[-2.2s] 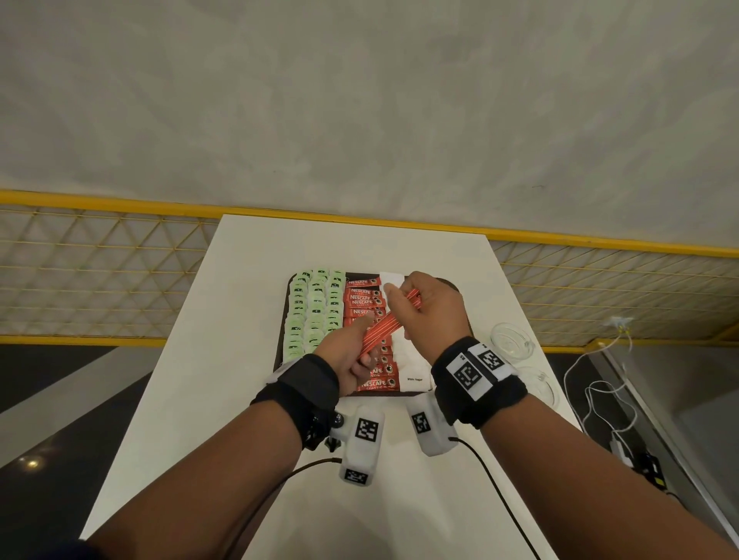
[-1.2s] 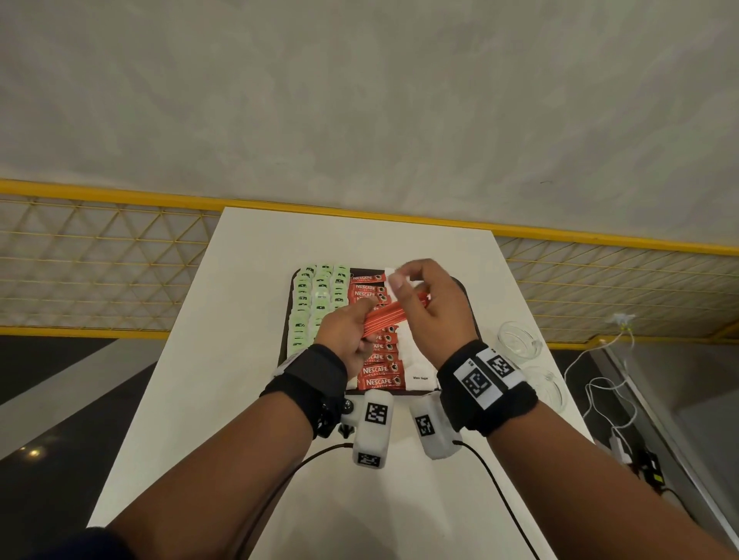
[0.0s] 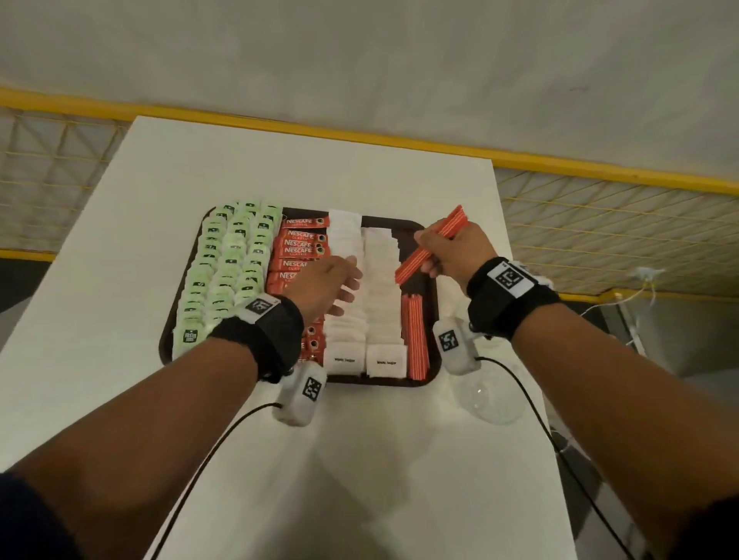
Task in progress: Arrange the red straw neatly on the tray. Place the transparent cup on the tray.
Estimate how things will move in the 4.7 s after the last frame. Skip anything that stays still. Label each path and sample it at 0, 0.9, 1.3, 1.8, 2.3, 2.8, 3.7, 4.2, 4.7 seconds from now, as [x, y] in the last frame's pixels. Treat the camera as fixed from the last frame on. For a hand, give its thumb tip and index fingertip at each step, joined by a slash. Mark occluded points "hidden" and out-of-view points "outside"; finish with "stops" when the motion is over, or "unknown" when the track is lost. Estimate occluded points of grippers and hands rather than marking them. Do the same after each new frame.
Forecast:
bundle of red straws: [431, 245] [411, 262] [300, 236] stops
brown tray of sachets: [306, 294] [306, 294] [306, 294] [315, 292] [311, 290] [250, 286] [199, 265] [189, 261] [189, 261]
left hand: [353, 258]/[361, 279] [340, 379]/[347, 372] [338, 378]/[347, 373] [205, 317]/[213, 300] [158, 354]/[161, 339] [82, 353]/[83, 330] [29, 330]/[33, 311] [74, 273]/[61, 260] [410, 296]/[404, 260]
right hand: [418, 233]/[420, 242] [400, 256]/[419, 254] [420, 246]/[427, 248] [406, 327]/[417, 331] [407, 358]/[423, 348] [373, 347]/[379, 324] [313, 321]/[319, 312] [333, 292]/[344, 278] [553, 334]/[539, 306]

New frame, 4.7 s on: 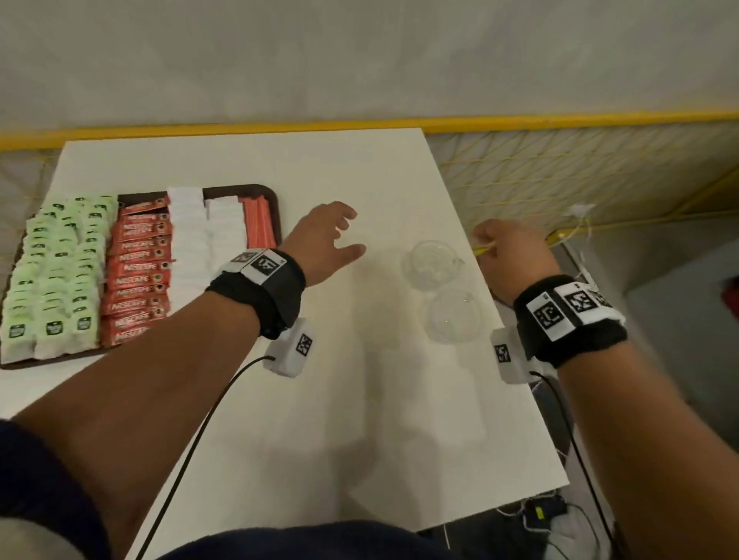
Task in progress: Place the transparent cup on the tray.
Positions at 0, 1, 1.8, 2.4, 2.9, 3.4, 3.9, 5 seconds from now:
transparent glass cup: [433, 264] [421, 265] [227, 277] [188, 283] [213, 278] [284, 278] [305, 263] [303, 263]
transparent glass cup: [454, 316] [455, 315] [320, 240] [295, 209] [291, 203] stops
left hand: [365, 246]/[354, 218] [426, 291]/[412, 239] [249, 307]/[205, 256] [205, 314]/[162, 256] [228, 309]/[196, 251] [281, 310]/[279, 243] [295, 287]/[279, 234] [299, 285]/[280, 247]
right hand: [489, 252]/[475, 233] [476, 314]/[476, 312] [332, 265]/[339, 275] [295, 235]/[307, 244] [292, 223]/[314, 232] [317, 272]/[311, 271] [329, 280]/[333, 282] [330, 276]/[327, 265]

